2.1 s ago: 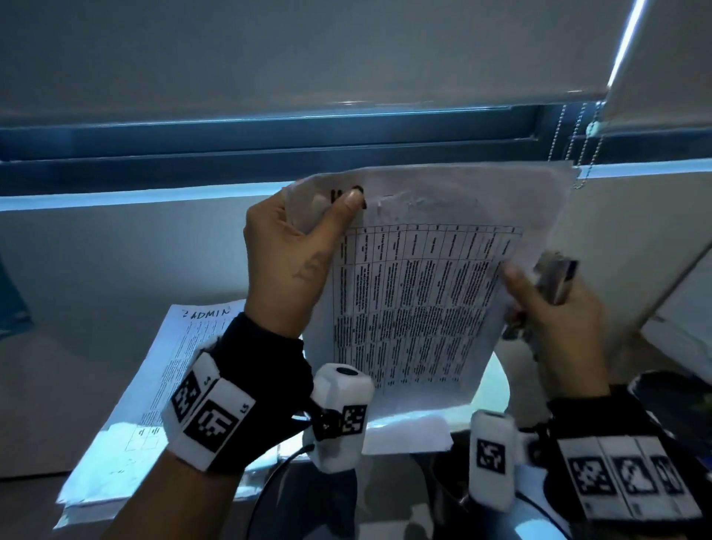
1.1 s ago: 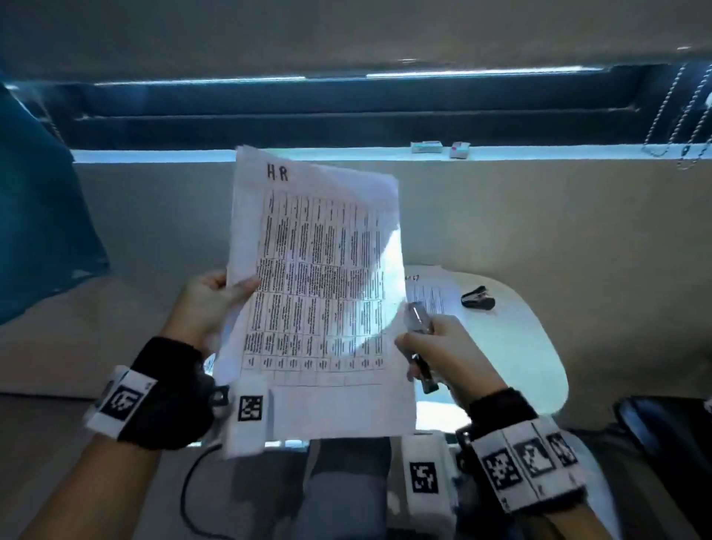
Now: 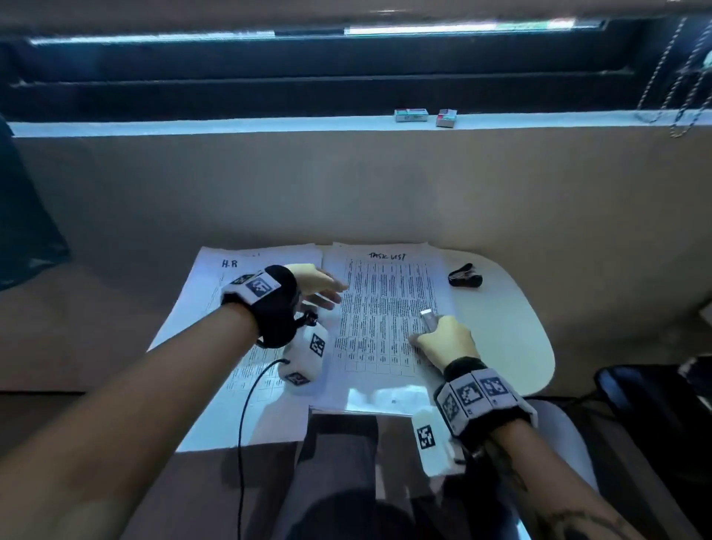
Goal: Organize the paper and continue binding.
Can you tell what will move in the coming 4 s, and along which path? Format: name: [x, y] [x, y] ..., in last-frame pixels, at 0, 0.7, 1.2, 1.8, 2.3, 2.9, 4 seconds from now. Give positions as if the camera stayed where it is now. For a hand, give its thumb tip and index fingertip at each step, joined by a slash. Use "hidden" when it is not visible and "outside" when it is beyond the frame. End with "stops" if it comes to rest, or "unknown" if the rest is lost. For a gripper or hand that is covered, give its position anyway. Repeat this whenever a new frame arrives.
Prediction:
paper packet headed Task List: [384, 321] [384, 321] [394, 319] [402, 314] [396, 266] [428, 243] [437, 233]
metal stapler: [429, 325] [436, 326] [435, 326] [435, 327] [494, 266] [529, 268] [599, 158]
left hand: [346, 291]/[339, 296] [356, 301]/[330, 294] [351, 295]/[342, 294] [378, 286]/[356, 291] [378, 239]/[368, 245] [394, 191]/[373, 201] [360, 64]/[382, 85]
right hand: [412, 336]/[426, 336] [414, 336]/[436, 336] [415, 337]/[436, 336] [415, 337]/[435, 335] [473, 252]/[478, 255] [507, 245]/[527, 244] [551, 130]/[568, 117]

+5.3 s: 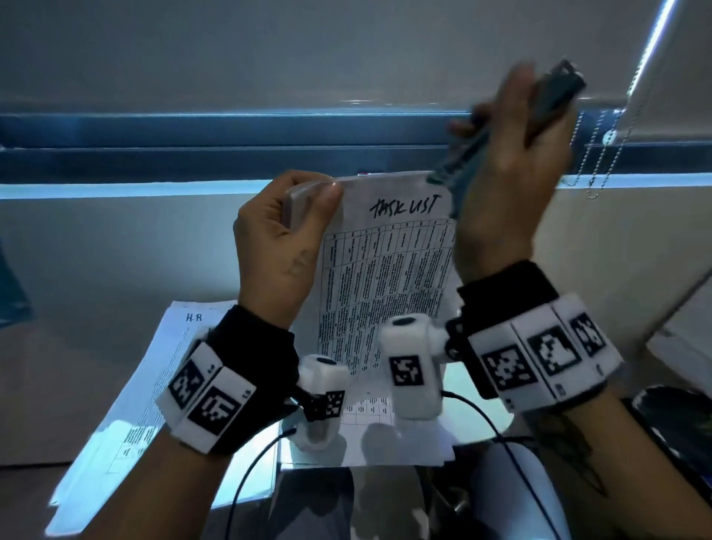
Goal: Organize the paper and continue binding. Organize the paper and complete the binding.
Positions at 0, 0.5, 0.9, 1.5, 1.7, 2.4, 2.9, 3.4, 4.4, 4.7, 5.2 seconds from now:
paper packet headed Task List: [376, 289] [360, 292] [368, 291] [371, 294] [378, 302] [170, 369] [155, 422] [191, 380] stops
paper packet headed Admin: [373, 418] [373, 418] [373, 418] [373, 418] [373, 418] [373, 418] [373, 418] [373, 418] [372, 366] [389, 286] [433, 280]
metal stapler: [512, 122] [394, 126] [403, 121] [577, 229] [482, 298] [371, 337] [271, 396] [317, 365] [424, 368] [452, 316] [496, 364]
left hand: [339, 180]/[338, 189] [349, 185]/[348, 181] [360, 188]/[363, 183] [329, 177]/[330, 185] [321, 175]/[322, 182] [207, 294]/[218, 286] [162, 392]/[133, 388] [193, 345]/[165, 324] [335, 339]/[317, 339] [346, 296]/[343, 285] [356, 231]/[361, 228]
right hand: [513, 79]/[497, 95] [369, 96]/[376, 125] [360, 94]/[382, 152] [549, 183]/[563, 182] [456, 282]/[460, 263] [350, 333]/[357, 326] [266, 423]/[261, 414] [297, 365]/[308, 359] [404, 379]/[413, 380] [433, 312]/[436, 325] [468, 349]/[472, 367]

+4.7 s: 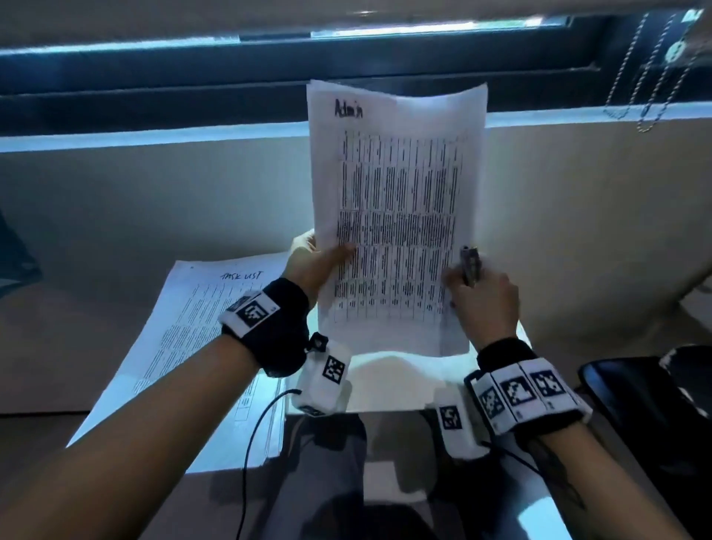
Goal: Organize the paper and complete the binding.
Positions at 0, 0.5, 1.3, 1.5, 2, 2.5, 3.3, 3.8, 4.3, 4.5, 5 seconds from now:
paper packet headed Admin: [396, 225] [449, 217] [453, 202] [435, 198] [427, 186] [425, 200] [388, 194] [213, 317] [209, 347] [208, 351] [319, 333]
metal stapler: [471, 269] [518, 321] outside outside outside outside [541, 167] [316, 327] [285, 341] [296, 345] [400, 330]
thick paper stack headed 2 Admin: [100, 453] [100, 453] [100, 453] [100, 453] [100, 453] [100, 453] [100, 453] [100, 453] [173, 468] [182, 469] [314, 439]
left hand: [353, 249]/[350, 237] [359, 167]/[365, 163] [364, 94]/[371, 81] [367, 94]/[366, 67] [371, 73]/[374, 47] [355, 45]/[362, 25] [310, 196]/[315, 183] [177, 287]/[156, 297] [175, 322]/[147, 315] [175, 324]/[137, 336] [269, 328]/[257, 321]
right hand: [449, 266]/[452, 279] [488, 306]/[491, 324] outside outside outside outside [493, 141]/[505, 144] [302, 339]/[304, 336] [263, 355]/[278, 351] [268, 351]/[289, 353] [376, 336]/[384, 332]

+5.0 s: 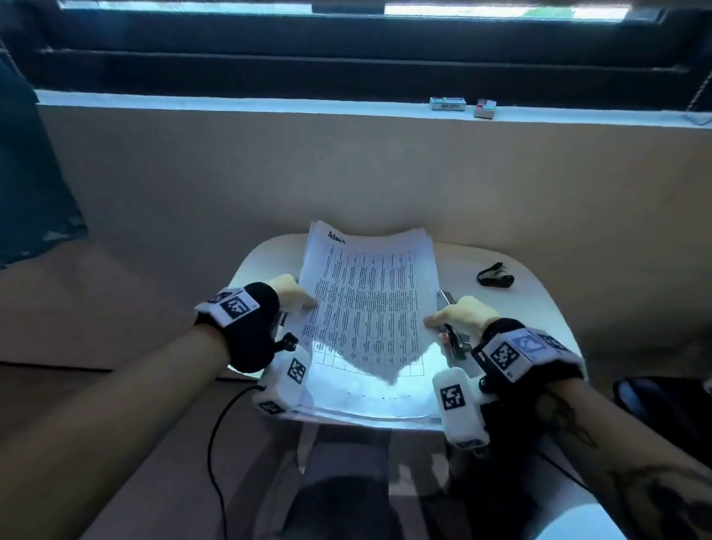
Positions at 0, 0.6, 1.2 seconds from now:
paper packet headed Admin: [367, 317] [394, 316] [394, 316]
metal stapler: [451, 323] [411, 295] [419, 321]
thick paper stack headed 2 Admin: [356, 421] [377, 415] hidden
left hand: [316, 306]/[303, 299] [391, 333]/[374, 296] [390, 354]/[366, 317]
right hand: [425, 326]/[433, 323] [417, 311]/[418, 296] [444, 332]/[471, 316]

